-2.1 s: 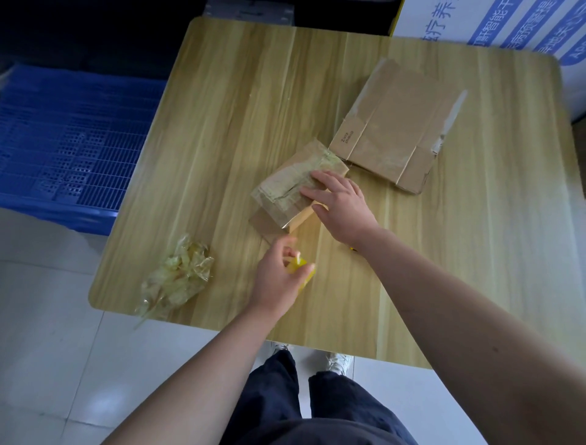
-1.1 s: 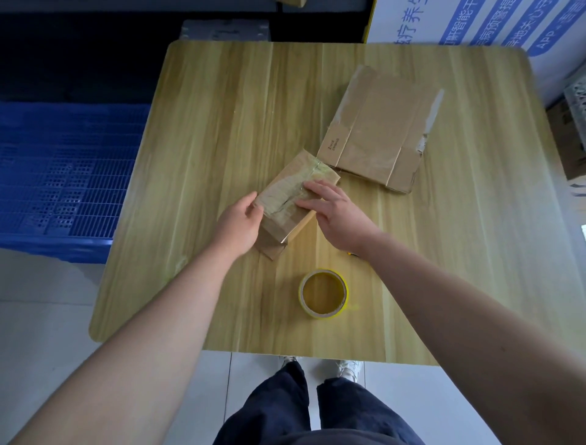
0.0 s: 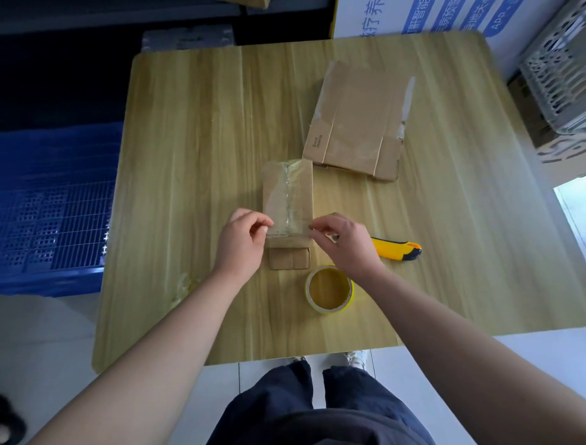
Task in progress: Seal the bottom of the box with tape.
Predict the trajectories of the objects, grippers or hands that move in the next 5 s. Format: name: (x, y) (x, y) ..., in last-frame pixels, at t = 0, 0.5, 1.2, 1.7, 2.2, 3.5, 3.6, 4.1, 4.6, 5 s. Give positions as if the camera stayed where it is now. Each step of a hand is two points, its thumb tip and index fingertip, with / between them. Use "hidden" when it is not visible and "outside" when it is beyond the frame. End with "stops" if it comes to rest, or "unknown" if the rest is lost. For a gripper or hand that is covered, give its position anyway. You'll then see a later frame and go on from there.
small taped cardboard box: (287, 206) (290, 205) (289, 205) (289, 200) (289, 199) (292, 198) (292, 199) (295, 199) (295, 196) (291, 160)
left hand: (260, 227)/(271, 222) (274, 242)/(272, 230) (264, 240)/(271, 232) (244, 235)/(245, 227) (271, 222)/(265, 223) (264, 224)/(262, 215) (263, 224)/(264, 215) (278, 208)/(264, 196) (290, 203)/(264, 187) (278, 208)/(258, 161)
right hand: (311, 233)/(311, 226) (309, 237)/(309, 228) (320, 233)/(310, 225) (330, 236)/(327, 227) (314, 224)/(311, 229) (316, 227)/(320, 222) (315, 227)/(320, 223) (311, 229)/(322, 217) (299, 216)/(314, 185) (311, 149)/(310, 154)

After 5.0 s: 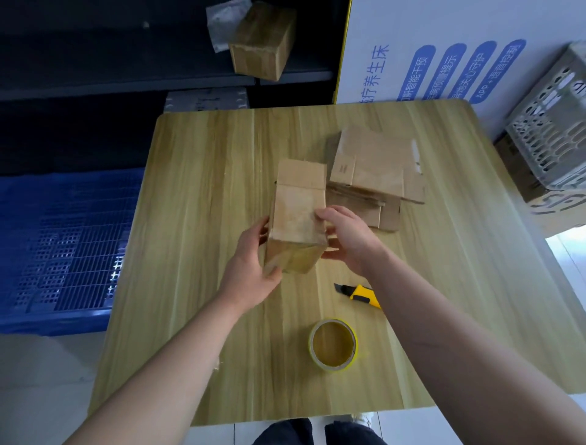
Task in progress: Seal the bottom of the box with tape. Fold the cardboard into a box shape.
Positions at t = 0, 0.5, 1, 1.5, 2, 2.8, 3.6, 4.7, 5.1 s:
small taped cardboard box: (298, 218) (281, 240) (283, 237) (281, 193) (281, 138) stops
larger foldable cardboard box: (378, 165) (378, 165) (378, 165) (378, 165) (378, 165) (378, 165) (406, 139) (512, 224) outside
left hand: (284, 264)/(267, 219) (240, 245)/(264, 253) (287, 263)/(272, 250) (265, 201)/(270, 200) (271, 130)/(263, 135) (258, 119)/(248, 115) (355, 184)/(347, 171) (421, 252)/(414, 237) (488, 280)/(481, 254)
right hand: (317, 211)/(315, 214) (316, 277)/(302, 252) (285, 257)/(301, 259) (299, 197)/(293, 215) (295, 133)/(292, 144) (308, 123)/(316, 119) (413, 189)/(418, 178) (471, 275)/(469, 255) (519, 253)/(511, 238)

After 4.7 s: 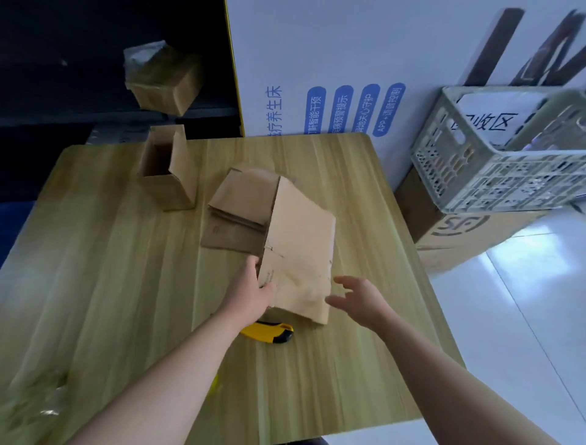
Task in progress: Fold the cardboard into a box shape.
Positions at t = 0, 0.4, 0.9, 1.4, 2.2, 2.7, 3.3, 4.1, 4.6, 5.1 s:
larger foldable cardboard box: (298, 252) (337, 285) (361, 288) (352, 269) (362, 290) (356, 294) (352, 291) stops
left hand: (271, 280)/(267, 265) (314, 306)/(315, 280) (358, 298)/(357, 297) (329, 268)/(339, 299) (331, 294)/(316, 264) (327, 311)/(323, 304) (348, 307)/(328, 306) (350, 315)/(339, 291) (337, 301)/(335, 295) (329, 298)/(311, 297)
right hand: (325, 300)/(334, 280) (348, 278)/(357, 262) (392, 262)/(392, 264) (399, 272)/(389, 257) (403, 258)/(403, 244) (421, 266)/(433, 283) (397, 255)/(404, 270) (398, 288)/(400, 287) (403, 247)/(388, 254) (400, 252)/(391, 253)

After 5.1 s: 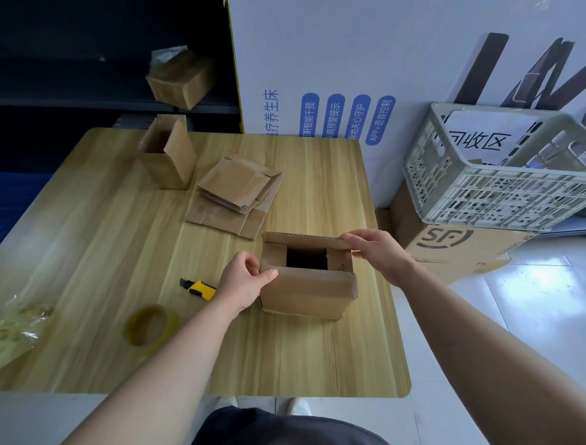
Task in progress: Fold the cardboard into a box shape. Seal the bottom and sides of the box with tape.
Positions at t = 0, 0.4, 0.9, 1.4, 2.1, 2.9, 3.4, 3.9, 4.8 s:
yellow tape roll: (151, 328) (151, 328) (151, 328) (151, 328) (151, 328) (201, 260) (281, 246) (290, 251) (293, 259)
larger foldable cardboard box: (308, 276) (310, 282) (309, 284) (304, 284) (296, 280) (294, 282) (298, 285) (300, 288) (302, 291)
left hand: (274, 268)/(259, 266) (276, 271)/(278, 251) (272, 277)/(278, 266) (269, 274)/(280, 266) (239, 272)/(240, 262) (194, 237)/(201, 236) (269, 222)/(273, 220) (285, 222)/(273, 236) (275, 204)/(269, 221)
right hand: (342, 235)/(337, 237) (341, 272)/(339, 265) (330, 292)/(336, 271) (292, 304)/(304, 248) (284, 293)/(292, 246) (286, 295)/(294, 245) (286, 285)/(300, 242) (290, 282)/(291, 257) (292, 287)/(292, 259)

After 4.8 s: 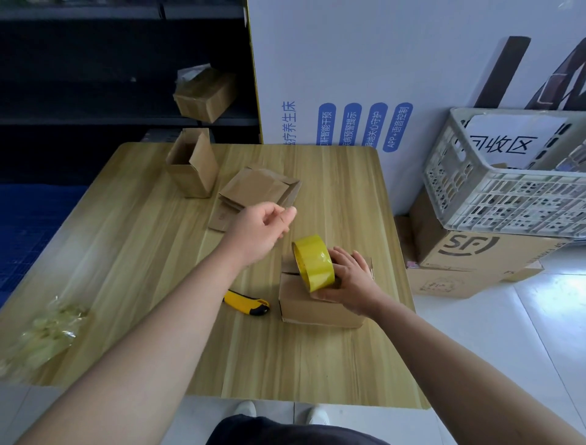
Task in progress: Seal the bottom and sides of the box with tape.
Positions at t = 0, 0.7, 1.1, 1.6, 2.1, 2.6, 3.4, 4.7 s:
yellow tape roll: (313, 263) (323, 257) (323, 261) (314, 258) (316, 242) (348, 247) (349, 255) (342, 258)
left hand: (296, 210)/(290, 226) (299, 231)/(299, 239) (287, 253)/(290, 255) (259, 261)/(266, 266) (297, 225)/(299, 236) (326, 241)/(319, 250) (264, 238)/(263, 243) (260, 225)/(261, 238)
right hand: (312, 291)/(311, 264) (318, 279)/(322, 256) (323, 276)/(336, 268) (338, 249)/(347, 266) (338, 261)/(331, 262) (378, 223)/(330, 253) (360, 249)/(355, 247) (357, 248)/(348, 254)

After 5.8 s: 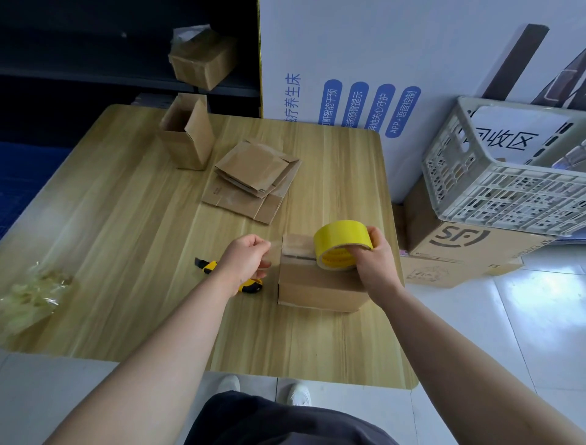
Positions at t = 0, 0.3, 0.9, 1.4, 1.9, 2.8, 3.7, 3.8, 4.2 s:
yellow tape roll: (342, 245) (343, 244) (343, 244) (342, 245) (387, 248) (401, 266) (387, 285) (384, 285) (370, 287)
larger foldable cardboard box: (323, 276) (323, 276) (323, 275) (323, 276) (328, 273) (332, 275) (335, 273) (335, 273) (328, 253)
left hand: (267, 242)/(268, 249) (268, 243)/(269, 257) (277, 254)/(278, 253) (308, 294)/(302, 225) (305, 293)/(306, 231) (332, 299)/(331, 233) (336, 298)/(335, 236) (336, 298)/(336, 235) (325, 269)/(339, 229)
right hand: (344, 242)/(351, 232) (357, 249)/(353, 238) (356, 246)/(351, 234) (355, 244)/(353, 234) (404, 254)/(395, 230) (407, 272)/(402, 247) (389, 286)/(391, 272) (387, 286)/(388, 272) (374, 288)/(381, 277)

